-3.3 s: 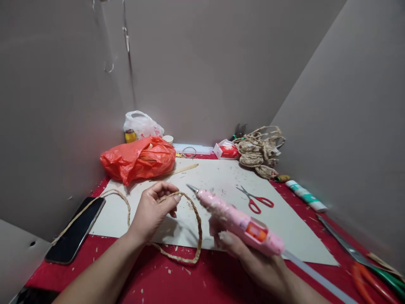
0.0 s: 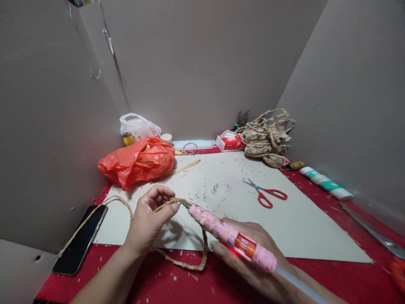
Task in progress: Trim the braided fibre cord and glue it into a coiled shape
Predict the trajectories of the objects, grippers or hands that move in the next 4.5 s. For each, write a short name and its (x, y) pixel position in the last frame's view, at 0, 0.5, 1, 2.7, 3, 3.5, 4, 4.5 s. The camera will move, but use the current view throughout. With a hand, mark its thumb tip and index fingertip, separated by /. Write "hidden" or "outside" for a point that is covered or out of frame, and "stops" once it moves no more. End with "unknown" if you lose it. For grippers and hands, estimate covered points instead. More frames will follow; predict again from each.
pink hot glue gun: (231, 237) (230, 237) (231, 237) (228, 237) (228, 239) (228, 244) (226, 250) (225, 255)
braided fibre cord with coiled end: (167, 205) (169, 204) (170, 204) (170, 215) stops
right hand: (210, 249)/(199, 237) (211, 244)/(202, 240) (213, 241)/(198, 228) (210, 239)/(199, 228) unknown

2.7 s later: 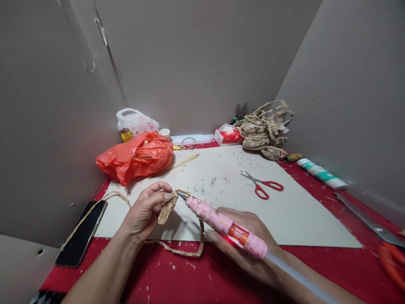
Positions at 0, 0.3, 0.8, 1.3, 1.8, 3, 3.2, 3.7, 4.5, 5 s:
pink hot glue gun: (225, 226) (225, 229) (224, 234) (223, 239) (221, 244) (242, 216) (236, 205) stops
braided fibre cord with coiled end: (168, 208) (167, 206) (167, 206) (167, 207) (167, 206) (164, 204) (166, 202) (167, 207) (178, 207) (180, 205)
left hand: (174, 196)/(170, 191) (173, 195)/(169, 190) (174, 195)/(170, 191) (174, 196)/(170, 191) (174, 195)/(170, 190) (170, 193)/(165, 189) (171, 196)/(164, 192) (174, 204)/(169, 201) (182, 202)/(176, 200) (182, 200)/(174, 198)

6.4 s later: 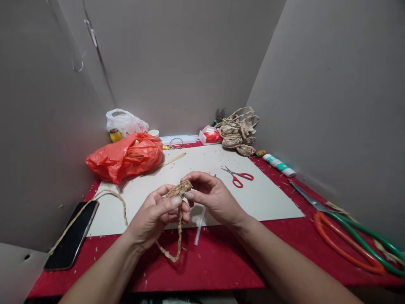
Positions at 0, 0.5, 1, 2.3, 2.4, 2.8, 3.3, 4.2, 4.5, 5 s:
braided fibre cord with coiled end: (179, 191) (182, 190) (182, 194) (179, 198) (180, 198) (190, 200) (184, 213) (182, 195) (182, 192) (178, 196)
left hand: (181, 198)/(182, 194) (187, 202)/(179, 190) (185, 202)/(185, 196) (180, 205)/(180, 194) (181, 207)/(181, 193) (170, 192)/(169, 189) (177, 195)/(175, 198) (142, 173)/(142, 191) (151, 177)/(148, 191) (178, 194)/(164, 170)
right hand: (184, 195)/(184, 183) (190, 193)/(189, 182) (188, 199)/(183, 182) (183, 199)/(175, 190) (181, 196)/(176, 198) (186, 190)/(181, 202) (178, 212)/(178, 218) (177, 202)/(182, 212) (178, 198)/(181, 210) (176, 206)/(176, 216)

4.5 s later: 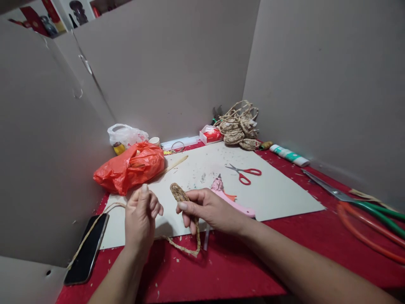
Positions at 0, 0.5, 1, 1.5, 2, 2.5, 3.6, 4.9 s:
braided fibre cord with coiled end: (181, 198) (178, 203) (176, 200) (169, 198) (171, 199) (174, 199) stops
left hand: (149, 187)/(149, 201) (177, 201)/(163, 178) (174, 199)/(161, 177) (171, 196)/(156, 177) (173, 197)/(160, 180) (174, 197)/(163, 180) (177, 201)/(164, 181) (173, 198)/(173, 186)
right hand: (176, 205)/(182, 217) (175, 213)/(178, 223) (175, 213)/(179, 220) (178, 210)/(174, 195) (178, 215)/(178, 208) (179, 212)/(178, 206) (186, 204)/(176, 205) (183, 213)/(176, 199)

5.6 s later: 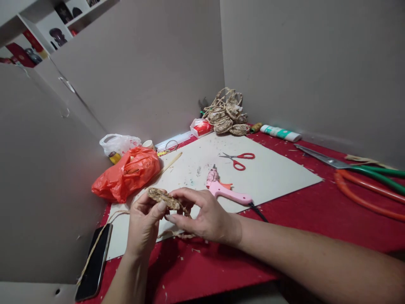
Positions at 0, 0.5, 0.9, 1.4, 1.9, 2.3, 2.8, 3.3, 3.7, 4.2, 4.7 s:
pink hot glue gun: (216, 187) (216, 187) (216, 187) (216, 187) (216, 187) (216, 187) (216, 187) (216, 187) (216, 187) (213, 189) (239, 153)
braided fibre cord with coiled end: (165, 200) (168, 207) (169, 211) (156, 196) (146, 191) (156, 193) (158, 193) (161, 194) (155, 190) (151, 192) (150, 196)
left hand: (165, 202)/(163, 192) (170, 213)/(166, 203) (171, 218)/(168, 209) (156, 198)/(155, 189) (144, 191)/(143, 185) (152, 190)/(157, 186) (155, 192)/(161, 187) (158, 192)/(163, 188) (153, 188)/(154, 187) (149, 190)/(151, 189) (149, 193)/(152, 193)
right hand: (170, 218)/(167, 203) (176, 217)/(172, 215) (179, 220)/(178, 222) (170, 222)/(162, 195) (180, 179)/(181, 192) (171, 188)/(177, 205) (171, 188)/(178, 200) (170, 189)/(169, 192) (188, 159)/(193, 176) (221, 197)/(218, 189) (208, 170)/(211, 169)

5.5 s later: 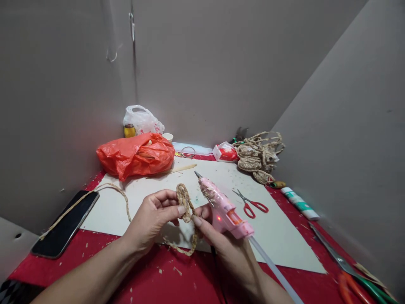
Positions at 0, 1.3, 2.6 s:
pink hot glue gun: (224, 209) (211, 238) (208, 237)
braided fibre cord with coiled end: (184, 203) (173, 193) (171, 192)
left hand: (189, 208)/(186, 202) (175, 196)/(166, 186) (173, 195)/(167, 190)
right hand: (194, 214)/(195, 217) (188, 240)/(184, 234) (187, 237)/(189, 242)

